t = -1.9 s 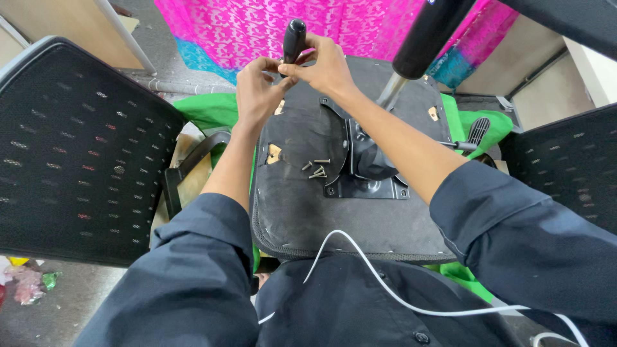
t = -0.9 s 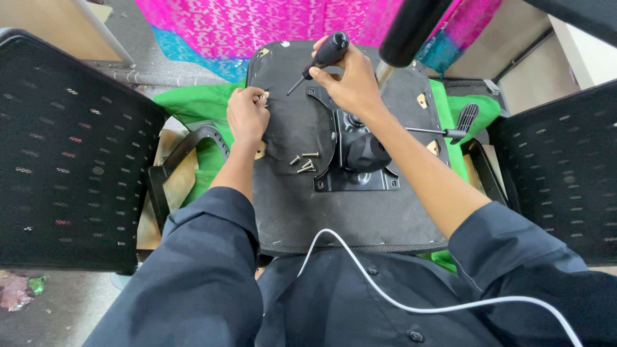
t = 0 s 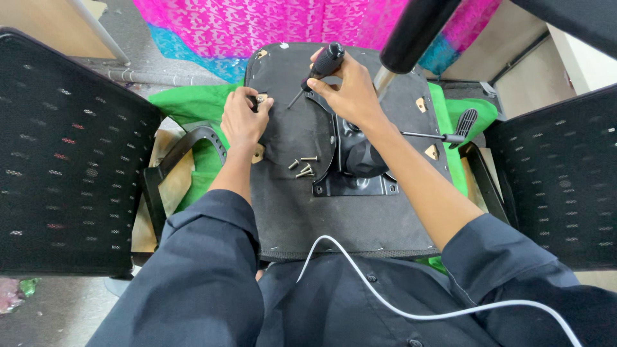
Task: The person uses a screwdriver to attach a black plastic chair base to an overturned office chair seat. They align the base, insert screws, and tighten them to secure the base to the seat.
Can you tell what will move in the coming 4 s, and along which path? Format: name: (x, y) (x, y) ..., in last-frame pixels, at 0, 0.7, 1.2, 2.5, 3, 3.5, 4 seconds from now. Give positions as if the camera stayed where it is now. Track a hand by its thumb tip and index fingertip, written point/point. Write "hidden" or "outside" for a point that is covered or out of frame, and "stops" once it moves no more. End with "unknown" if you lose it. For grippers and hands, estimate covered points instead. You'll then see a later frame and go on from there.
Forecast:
black-handled screwdriver: (317, 72) (318, 75) (318, 75) (316, 69) (285, 52) stops
right hand: (310, 84)/(316, 61) (312, 87)/(318, 64) (311, 88)/(316, 64) (311, 78)/(319, 53) (278, 60)/(287, 38) (276, 58)/(283, 33) (277, 57)/(284, 31)

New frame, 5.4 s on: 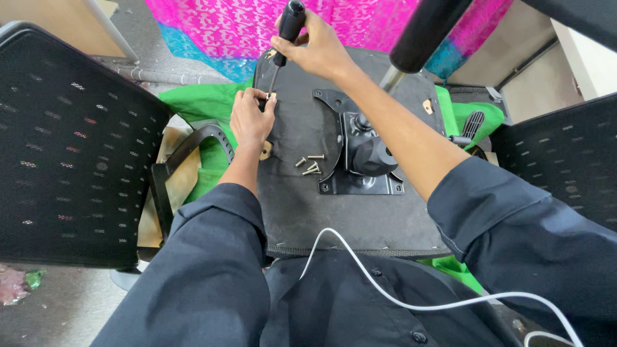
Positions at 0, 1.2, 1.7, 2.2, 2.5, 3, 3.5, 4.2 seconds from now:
right hand: (276, 45)/(284, 27) (277, 58)/(278, 19) (281, 55)/(288, 20) (280, 58)/(290, 29) (278, 53)/(282, 19) (281, 55)/(281, 21) (284, 64)/(279, 33) (282, 52)/(285, 30)

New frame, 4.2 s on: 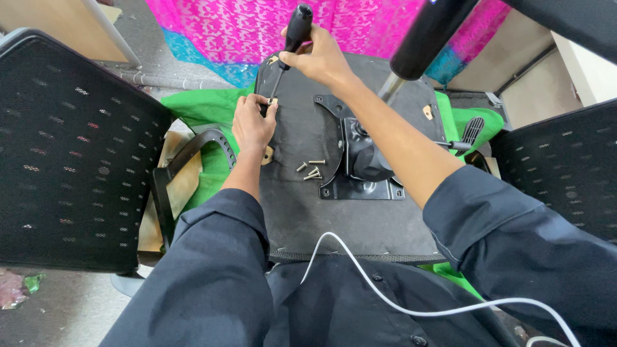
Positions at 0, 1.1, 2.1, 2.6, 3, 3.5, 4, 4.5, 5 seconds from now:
right hand: (283, 58)/(286, 36) (278, 59)/(279, 33) (283, 57)/(282, 26) (282, 63)/(279, 25) (282, 67)/(288, 45) (282, 65)/(292, 48) (278, 60)/(294, 53) (273, 57)/(279, 39) (274, 59)/(278, 37)

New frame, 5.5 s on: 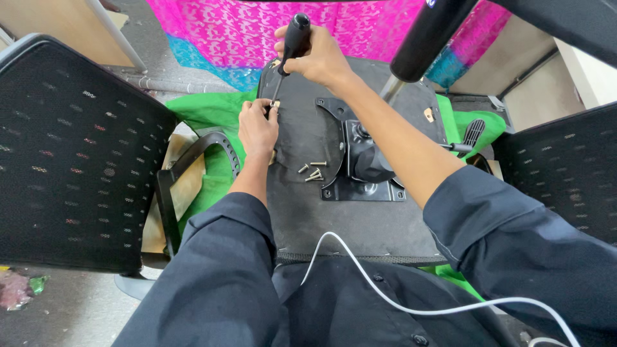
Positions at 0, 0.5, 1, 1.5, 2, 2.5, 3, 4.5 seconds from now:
black-handled screwdriver: (290, 53) (289, 54) (289, 52) (286, 53) (289, 54) (287, 55) (289, 54) (338, 82)
right hand: (285, 69)/(279, 38) (286, 67)/(279, 31) (286, 69)/(284, 35) (278, 66)/(282, 46) (274, 62)/(284, 47) (275, 67)/(277, 47) (283, 69)/(278, 39) (324, 91)/(333, 76)

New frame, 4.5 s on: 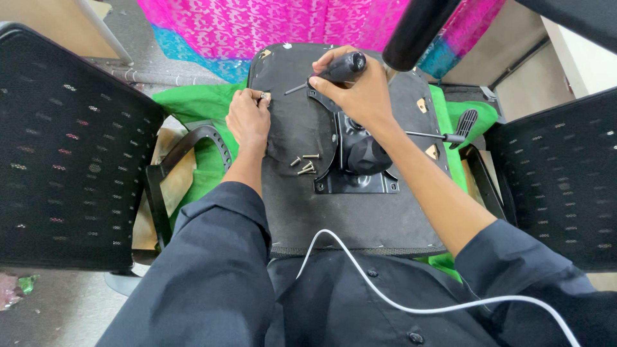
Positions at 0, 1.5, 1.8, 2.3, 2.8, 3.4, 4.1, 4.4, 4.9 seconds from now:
black-handled screwdriver: (328, 73) (326, 87) (327, 88) (328, 88) (328, 88) (333, 86) (347, 102) (397, 113) (416, 174)
silver screw: (262, 97) (259, 104) (262, 103) (261, 103) (263, 101) (287, 123) (295, 151) (297, 159) (292, 160)
left hand: (267, 96)/(261, 98) (272, 105)/(255, 95) (268, 105)/(262, 103) (273, 104)/(257, 105) (270, 104)/(259, 107) (294, 126)/(285, 117) (291, 153)/(294, 146) (292, 158)/(298, 154) (287, 159)/(290, 154)
right hand: (314, 82)/(322, 67) (312, 97)/(318, 83) (312, 98)/(319, 83) (312, 98)/(320, 83) (313, 98)/(319, 83) (315, 95)/(323, 79) (330, 106)/(340, 95) (398, 109)/(416, 87) (439, 160)/(437, 152)

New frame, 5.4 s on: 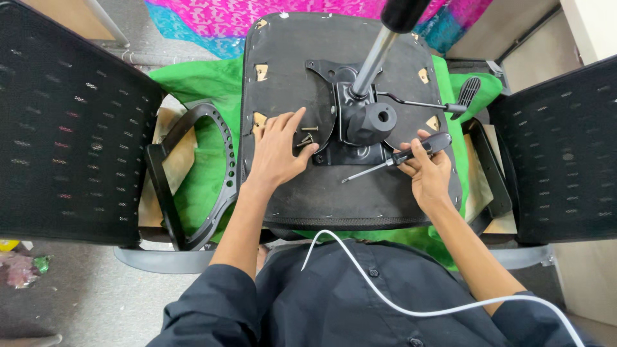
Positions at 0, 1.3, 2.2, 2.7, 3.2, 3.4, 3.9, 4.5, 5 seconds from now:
black-handled screwdriver: (403, 156) (404, 159) (406, 162) (412, 162) (363, 183) (345, 198) (288, 216) (289, 200) (298, 206)
black plastic loop armrest with holes: (193, 173) (193, 173) (193, 173) (193, 173) (193, 173) (193, 173) (193, 173) (227, 150) (217, 142)
left hand: (313, 148)/(300, 111) (306, 147)/(305, 133) (295, 139)/(290, 121) (273, 173)/(255, 146) (259, 176)/(236, 160) (251, 180)/(236, 167) (228, 199)/(217, 194) (224, 200)/(197, 200) (220, 201)/(197, 193)
right hand: (417, 143)/(420, 133) (416, 146)/(419, 136) (418, 149)/(424, 138) (424, 145)/(430, 140) (379, 160)/(375, 154) (338, 173)/(340, 169) (255, 215)/(252, 200) (265, 188)/(268, 184) (277, 198)/(283, 199)

